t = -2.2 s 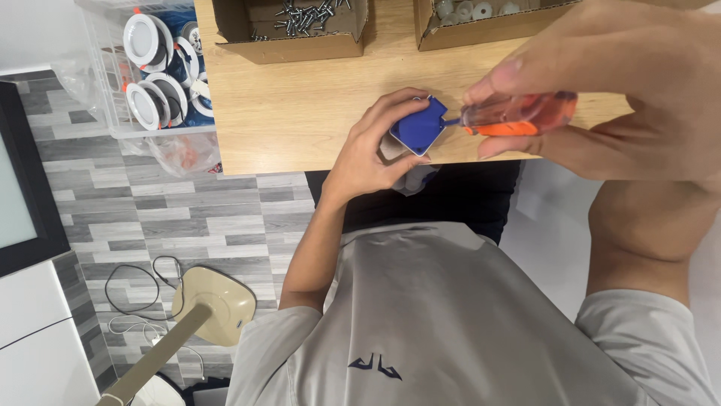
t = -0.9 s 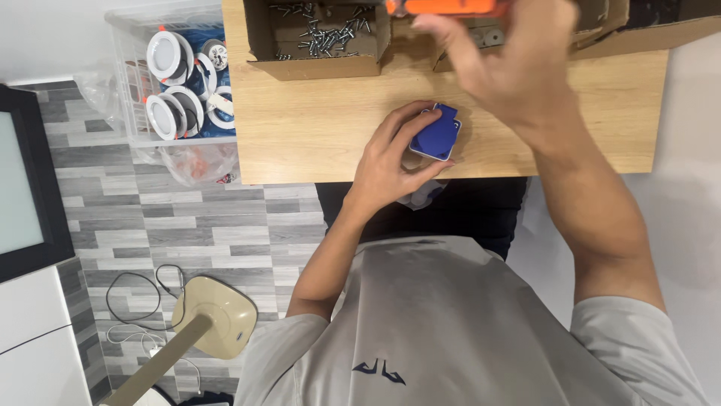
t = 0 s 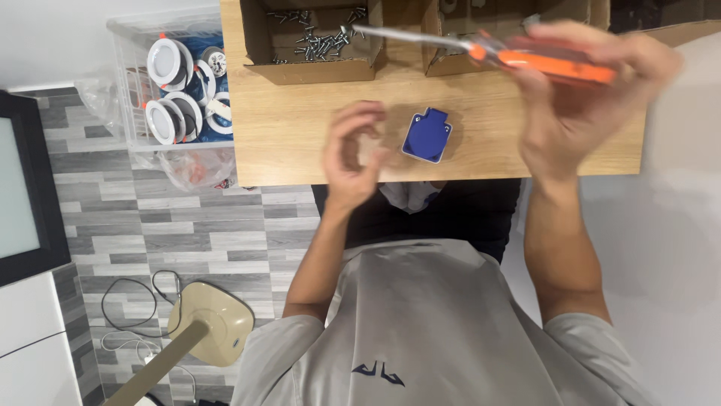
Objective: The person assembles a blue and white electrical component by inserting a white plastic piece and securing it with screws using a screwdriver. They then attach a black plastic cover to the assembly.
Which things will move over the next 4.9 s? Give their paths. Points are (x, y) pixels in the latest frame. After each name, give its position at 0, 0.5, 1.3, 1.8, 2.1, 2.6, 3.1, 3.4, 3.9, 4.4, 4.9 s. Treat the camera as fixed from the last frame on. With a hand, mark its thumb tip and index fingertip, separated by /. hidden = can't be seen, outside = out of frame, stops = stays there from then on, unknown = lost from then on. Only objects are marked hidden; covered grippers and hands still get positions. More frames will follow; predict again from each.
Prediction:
orange-handled screwdriver: (490, 52) (520, 149) (509, 169) (515, 174) (558, 187) (573, 142) (541, 133) (514, 143) (512, 141) (521, 135) (523, 129)
small metal screw: (347, 29) (378, 129) (369, 155) (373, 160) (406, 196) (442, 163) (438, 153) (436, 154) (438, 151) stops
left hand: (385, 143)/(374, 119) (382, 137)/(376, 113) (362, 156)/(366, 152) (368, 160)/(372, 159) (401, 191)/(402, 176) (429, 160)/(440, 124) (435, 158)/(442, 123) (435, 160)/(441, 123) (439, 158)/(438, 124) (445, 159)/(442, 128) (446, 158)/(441, 126)
right hand: (519, 47)/(601, 49) (565, 168)/(627, 154) (557, 180)/(607, 171) (554, 178)/(618, 182) (603, 192)/(612, 166) (626, 130)/(615, 112) (547, 135)/(551, 104) (494, 159)/(579, 97) (496, 193)/(554, 90) (500, 158)/(584, 71) (539, 131)/(564, 72)

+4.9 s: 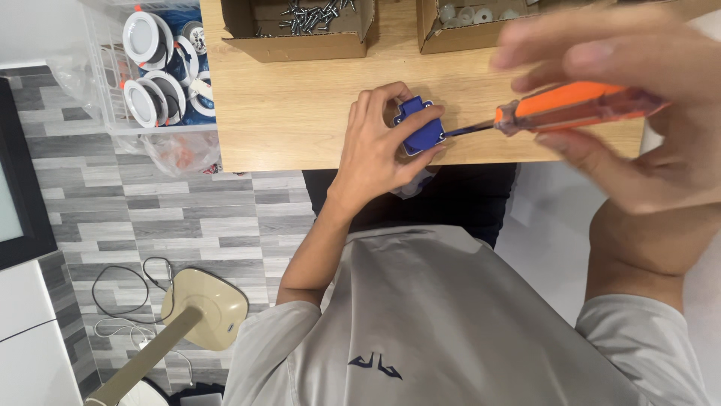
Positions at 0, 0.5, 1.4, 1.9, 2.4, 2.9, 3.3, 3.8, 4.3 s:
orange-handled screwdriver: (532, 114) (532, 112) (527, 135) (516, 126) (518, 133) (519, 127) (518, 130) (519, 142) (513, 136)
right hand: (547, 116)/(583, 48) (475, 135)/(547, 116) (559, 116)/(516, 126) (456, 149)/(540, 106) (535, 142)/(528, 105) (494, 157)/(549, 79) (444, 151)/(540, 105) (531, 142)/(510, 120) (443, 156)/(532, 105)

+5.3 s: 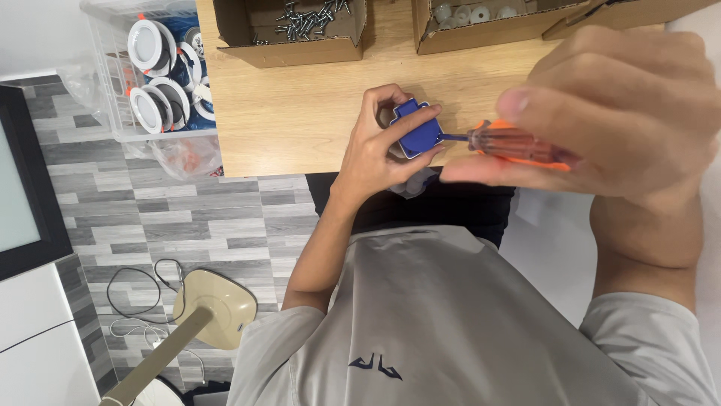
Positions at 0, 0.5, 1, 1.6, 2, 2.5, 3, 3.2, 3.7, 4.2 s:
orange-handled screwdriver: (500, 141) (497, 143) (494, 148) (496, 133) (491, 140) (496, 124) (507, 91) (504, 88) (503, 102) (500, 102)
small metal screw: (439, 136) (438, 136) (440, 137) (439, 136) (439, 137) (440, 136) (444, 119) (441, 118) stops
left hand: (439, 144)/(436, 107) (440, 145)/(435, 108) (441, 146)/(435, 108) (440, 145)/(435, 108) (440, 145)/(436, 107) (422, 155)/(440, 110) (445, 164)/(432, 110) (450, 165)/(428, 111) (446, 162)/(427, 110) (446, 159)/(424, 110)
right hand: (444, 167)/(512, 107) (491, 180)/(481, 118) (422, 163)/(508, 112) (471, 157)/(483, 119) (453, 146)/(486, 99) (494, 138)/(479, 97) (487, 130)/(539, 31) (469, 116)/(546, 29) (500, 102)/(485, 79) (477, 114)/(542, 38)

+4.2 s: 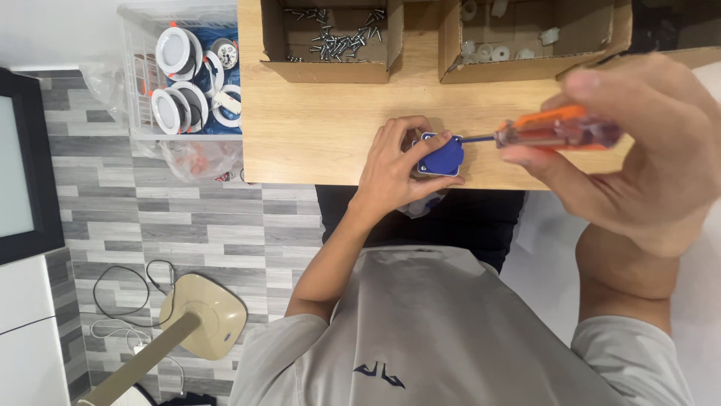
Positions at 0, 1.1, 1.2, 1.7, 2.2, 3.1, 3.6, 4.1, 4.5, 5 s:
orange-handled screwdriver: (530, 132) (428, 15) (429, 14) (458, 20) (512, 36) (537, 166) (548, 192) (582, 201) (608, 164) (582, 143)
small metal screw: hidden hidden hidden (366, 6) (359, 19) (398, 155) (406, 196) (444, 217) (470, 174) (474, 167)
left hand: (463, 181)/(448, 133) (464, 180)/(452, 134) (463, 181)/(451, 135) (465, 180)/(449, 134) (461, 193)/(446, 132) (398, 161)/(394, 152) (406, 201)/(404, 198) (447, 214)/(455, 169) (435, 180)/(469, 134) (457, 183)/(463, 131)
right hand: (506, 141)/(573, 79) (426, 28)/(449, 1) (426, 27)/outside (469, 39)/(527, 19) (556, 39)/(631, 32) (591, 178)/(644, 163) (599, 207)/(647, 192) (648, 211)/(641, 170) (677, 170)/(663, 122) (610, 151)/(720, 77)

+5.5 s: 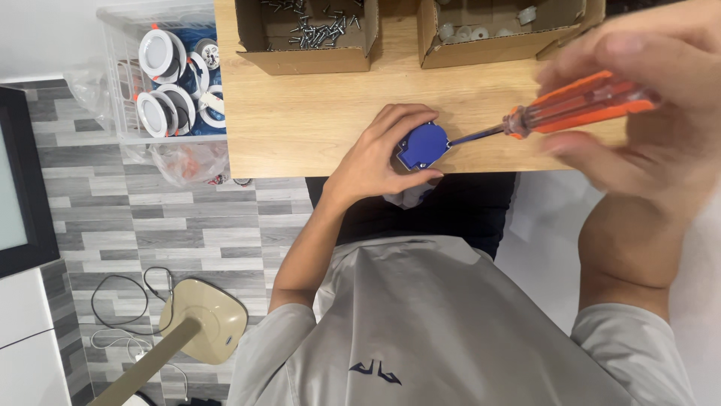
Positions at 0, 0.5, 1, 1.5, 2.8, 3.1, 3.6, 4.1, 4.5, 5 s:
orange-handled screwdriver: (539, 116) (541, 119) (538, 134) (537, 131) (531, 137) (531, 163) (527, 148) (519, 144) (521, 136) (519, 142)
right hand: (544, 139)/(621, 39) (515, 138)/(548, 112) (579, 142)/(594, 89) (500, 166)/(586, 76) (486, 187)/(565, 100) (555, 177)/(555, 161) (483, 152)/(562, 118) (559, 122)/(505, 128) (472, 152)/(542, 100) (550, 128)/(528, 125)

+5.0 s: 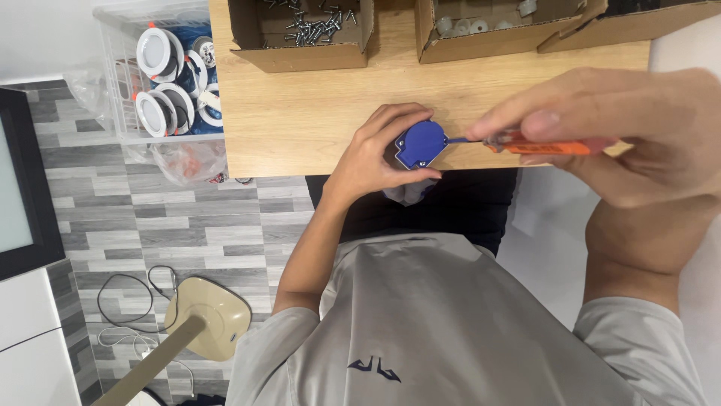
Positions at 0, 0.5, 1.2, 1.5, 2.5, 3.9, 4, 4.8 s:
orange-handled screwdriver: (516, 141) (509, 138) (508, 134) (507, 145) (505, 146) (505, 129) (507, 118) (507, 105)
left hand: (441, 180)/(432, 114) (442, 181)/(432, 116) (442, 181)/(433, 116) (442, 181)/(432, 117) (441, 183)/(430, 116) (445, 179)/(425, 120) (453, 171)/(421, 119) (452, 164)/(413, 122)
right hand: (549, 126)/(525, 125) (478, 167)/(522, 107) (479, 162)/(519, 115) (534, 152)/(522, 128) (551, 135)/(538, 123) (506, 150)/(524, 91) (487, 130)/(533, 70) (461, 114)/(518, 107)

